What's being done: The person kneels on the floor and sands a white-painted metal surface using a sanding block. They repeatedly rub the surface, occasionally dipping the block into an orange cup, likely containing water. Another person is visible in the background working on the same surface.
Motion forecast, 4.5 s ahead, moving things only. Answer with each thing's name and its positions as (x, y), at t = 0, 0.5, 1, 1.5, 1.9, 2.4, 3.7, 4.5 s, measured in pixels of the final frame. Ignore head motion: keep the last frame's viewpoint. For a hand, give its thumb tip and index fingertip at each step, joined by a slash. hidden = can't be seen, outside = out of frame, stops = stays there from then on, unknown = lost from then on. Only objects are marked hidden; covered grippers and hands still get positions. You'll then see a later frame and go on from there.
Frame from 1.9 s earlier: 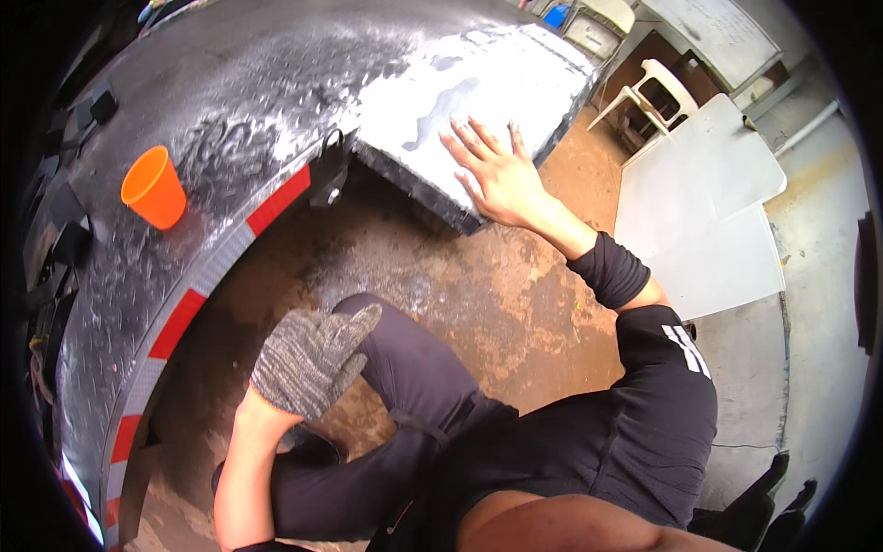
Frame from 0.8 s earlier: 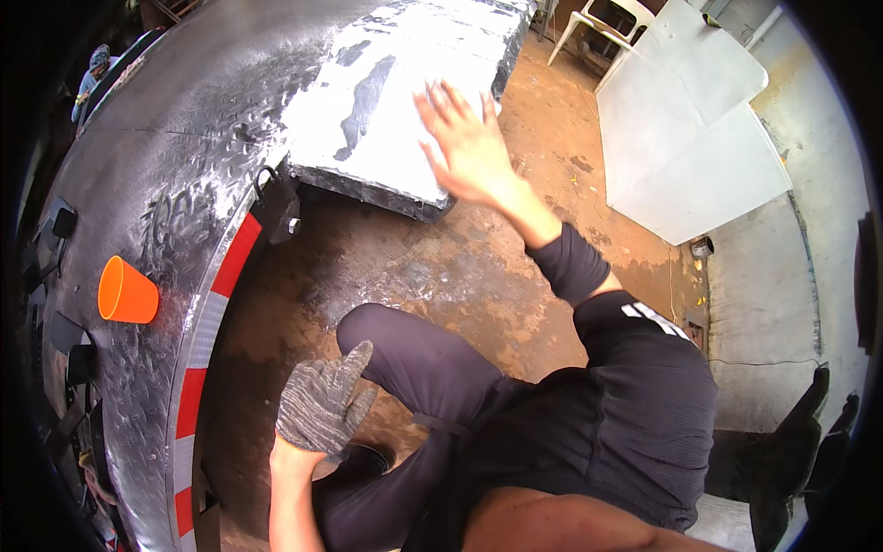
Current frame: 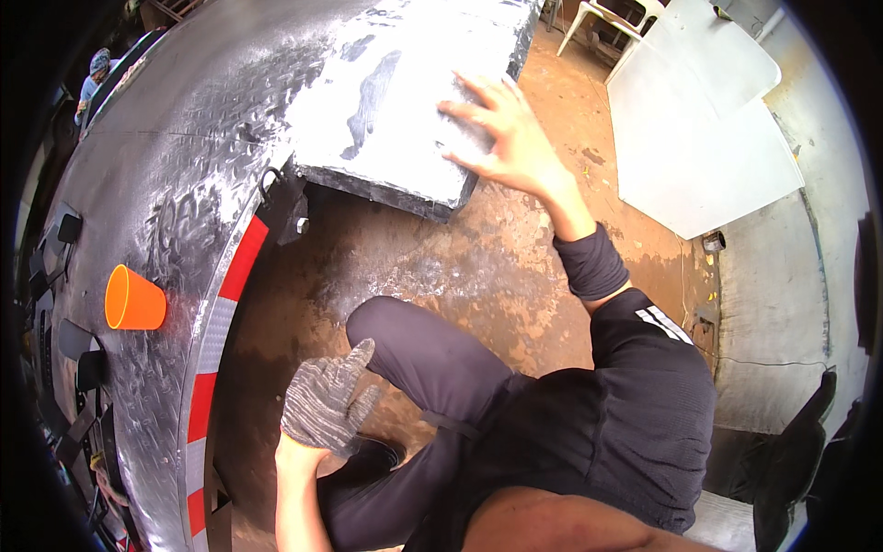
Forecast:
grey-white sandpaper sheet: (466, 132) (502, 77) (491, 72) (228, 168) (210, 235) stops
left hand: (370, 395)/(366, 346) (369, 397)/(364, 348) (367, 389)/(367, 358) (380, 391)/(382, 363) (372, 418)/(367, 391) (365, 415)/(359, 389) (371, 414)/(366, 386) (373, 412)/(369, 383)
right hand: (451, 152)/(446, 94) (488, 106)/(486, 31) (473, 108)/(466, 42) (272, 189)/(235, 189) (380, 173)/(375, 136) (443, 156)/(430, 120) (444, 154)/(428, 121) (440, 144)/(421, 109)

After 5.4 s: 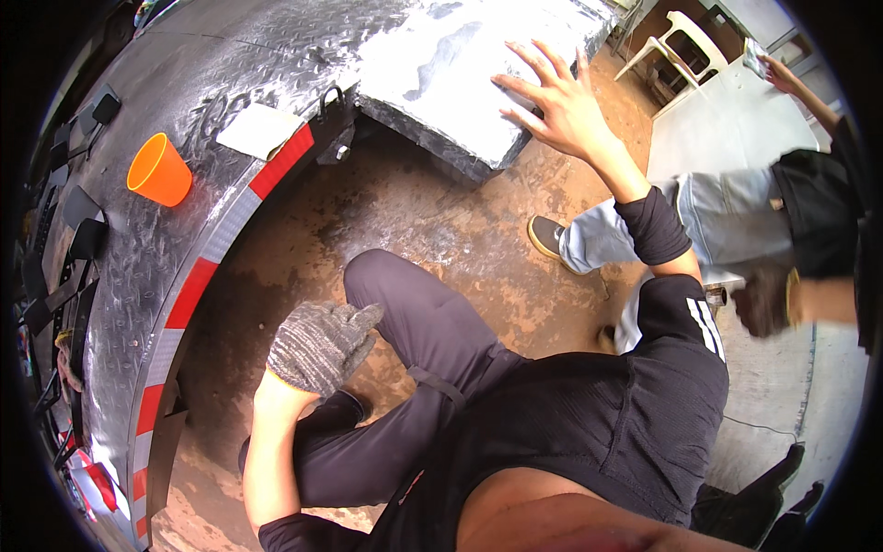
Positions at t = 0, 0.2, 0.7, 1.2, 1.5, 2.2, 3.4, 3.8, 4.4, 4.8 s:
left hand: (365, 344)/(368, 314) (358, 343)/(366, 313) (359, 330)/(374, 305) (375, 321)/(380, 298) (385, 307)/(387, 284) (403, 294)/(413, 273) unknown
right hand: (505, 109)/(498, 78) (500, 98)/(495, 65) (497, 85)/(491, 52) (497, 88)/(494, 59) (500, 76)/(497, 54) (452, 89)/(451, 39) (632, 350)/(623, 350) (632, 363)/(625, 372) (597, 440)/(593, 438) (582, 477)/(571, 478)

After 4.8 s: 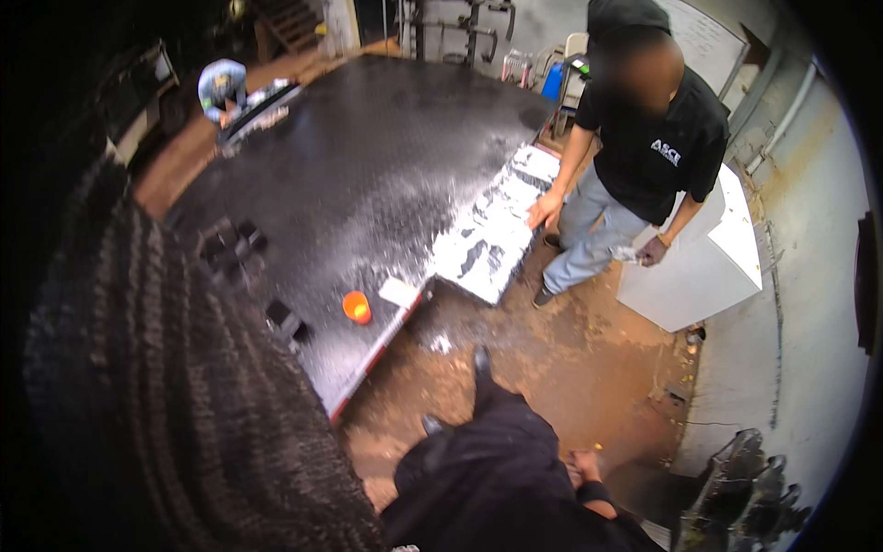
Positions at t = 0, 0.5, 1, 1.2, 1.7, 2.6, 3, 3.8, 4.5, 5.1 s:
left hand: (433, 473)/(318, 371) (373, 353)/(365, 350) (463, 469)/(459, 467) (477, 441)/(470, 440) (494, 446)/(486, 442) (435, 464)/(436, 464) (393, 463)/(391, 461) (370, 452)/(362, 449) (374, 450)/(375, 451) (335, 476)/(338, 476)
right hand: (547, 450)/(543, 453) (532, 291)/(536, 286) (495, 246)/(501, 228) (487, 256)/(493, 237) (452, 292)/(445, 277) (473, 283)/(473, 275) (474, 251)/(482, 239) (464, 226)/(476, 218) (469, 223)/(479, 215) (389, 316)/(391, 294)

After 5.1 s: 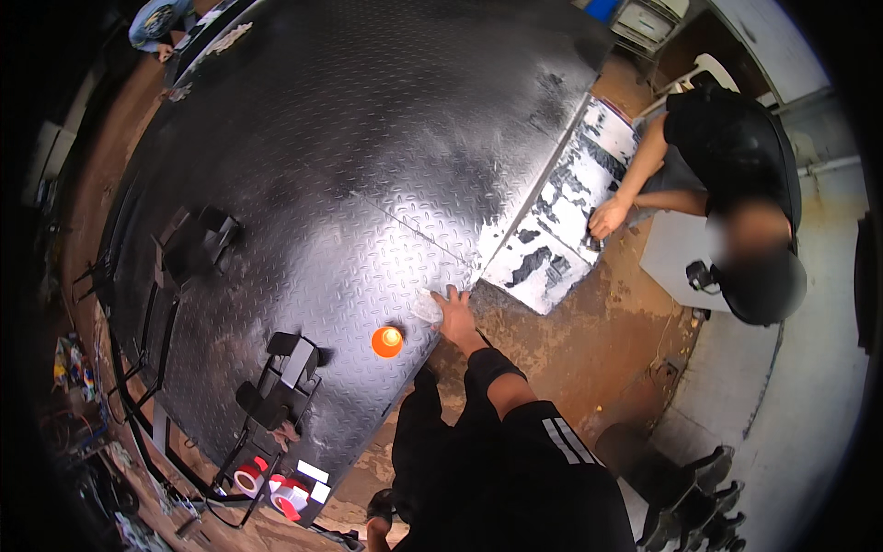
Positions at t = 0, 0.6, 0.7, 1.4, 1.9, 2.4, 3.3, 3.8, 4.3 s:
grey-white sandpaper sheet: (426, 308) (472, 275) (503, 252) (542, 197) (540, 192) (533, 194) (541, 193) (544, 192) (536, 188)
left hand: (390, 490)/(391, 486) (386, 438)/(379, 436) (398, 431)/(392, 430) (443, 419)/(431, 404) (455, 398)/(436, 367) stops
right hand: (433, 323)/(433, 293) (479, 283)/(490, 265) (503, 263)/(515, 245) (524, 202)/(544, 190) (509, 197)/(544, 177) (505, 202)/(541, 188) (520, 192)/(555, 184) (540, 175)/(565, 165) (532, 159)/(555, 145)

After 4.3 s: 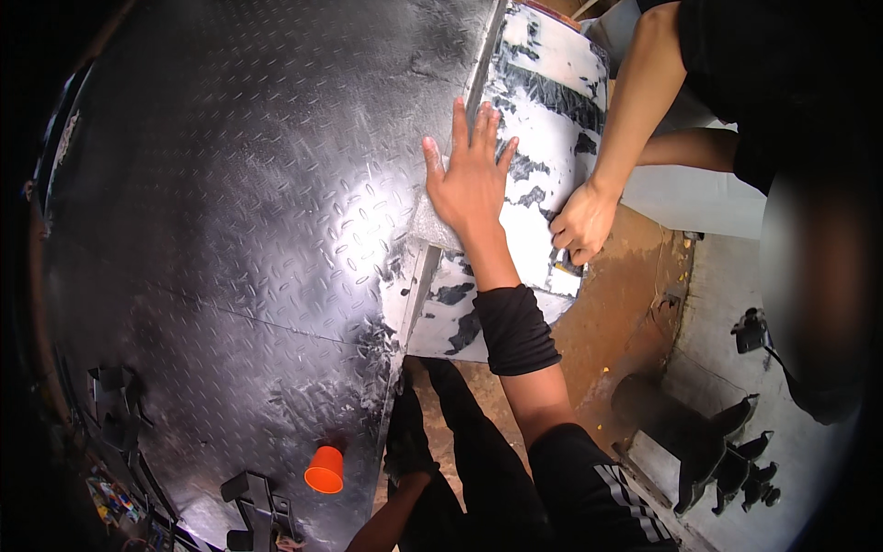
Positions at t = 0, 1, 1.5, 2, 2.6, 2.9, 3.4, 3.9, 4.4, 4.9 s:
grey-white sandpaper sheet: (444, 214) (445, 242) (430, 219) (439, 247) (496, 276) (494, 276) (503, 255) (444, 210) (450, 251) (448, 232)
right hand: (425, 147)/(462, 105) (422, 167)/(453, 119) (411, 146)/(444, 100) (390, 226)/(411, 209) (484, 221)/(488, 191) (469, 244)/(480, 209) (478, 255)/(511, 209) (462, 150)/(492, 114) (414, 151)/(440, 105) (415, 231)/(462, 178)

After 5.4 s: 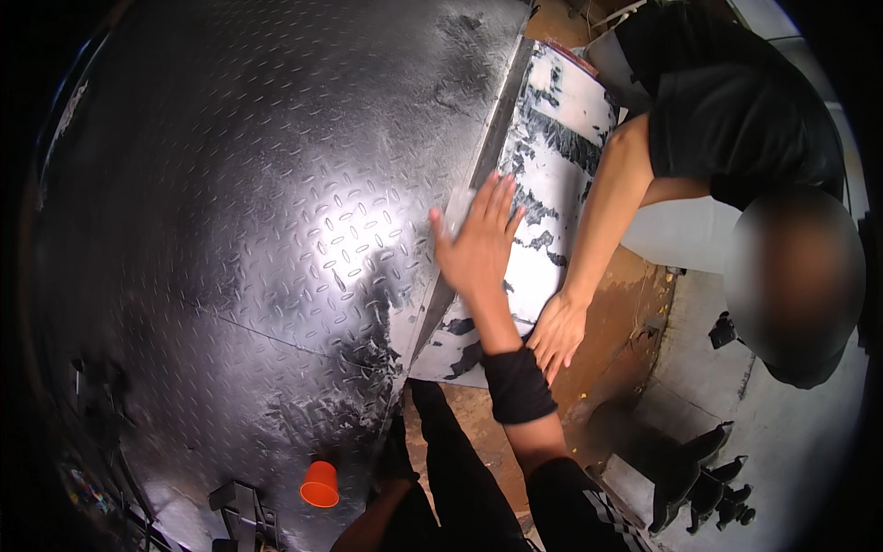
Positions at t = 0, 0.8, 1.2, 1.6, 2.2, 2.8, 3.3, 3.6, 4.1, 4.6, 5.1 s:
grey-white sandpaper sheet: (466, 221) (473, 221) (476, 214) (473, 210) (457, 251) (462, 231) (486, 313) (487, 287) (484, 298) (502, 336) (513, 361)
right hand: (436, 211)/(501, 177) (448, 207)/(509, 180) (455, 206)/(507, 176) (454, 203)/(502, 176) (439, 234)/(486, 208) (426, 251)/(459, 204) (476, 338)/(496, 257) (487, 319)/(497, 237) (482, 326)/(495, 250) (475, 321)/(488, 253) (505, 364)/(514, 318)

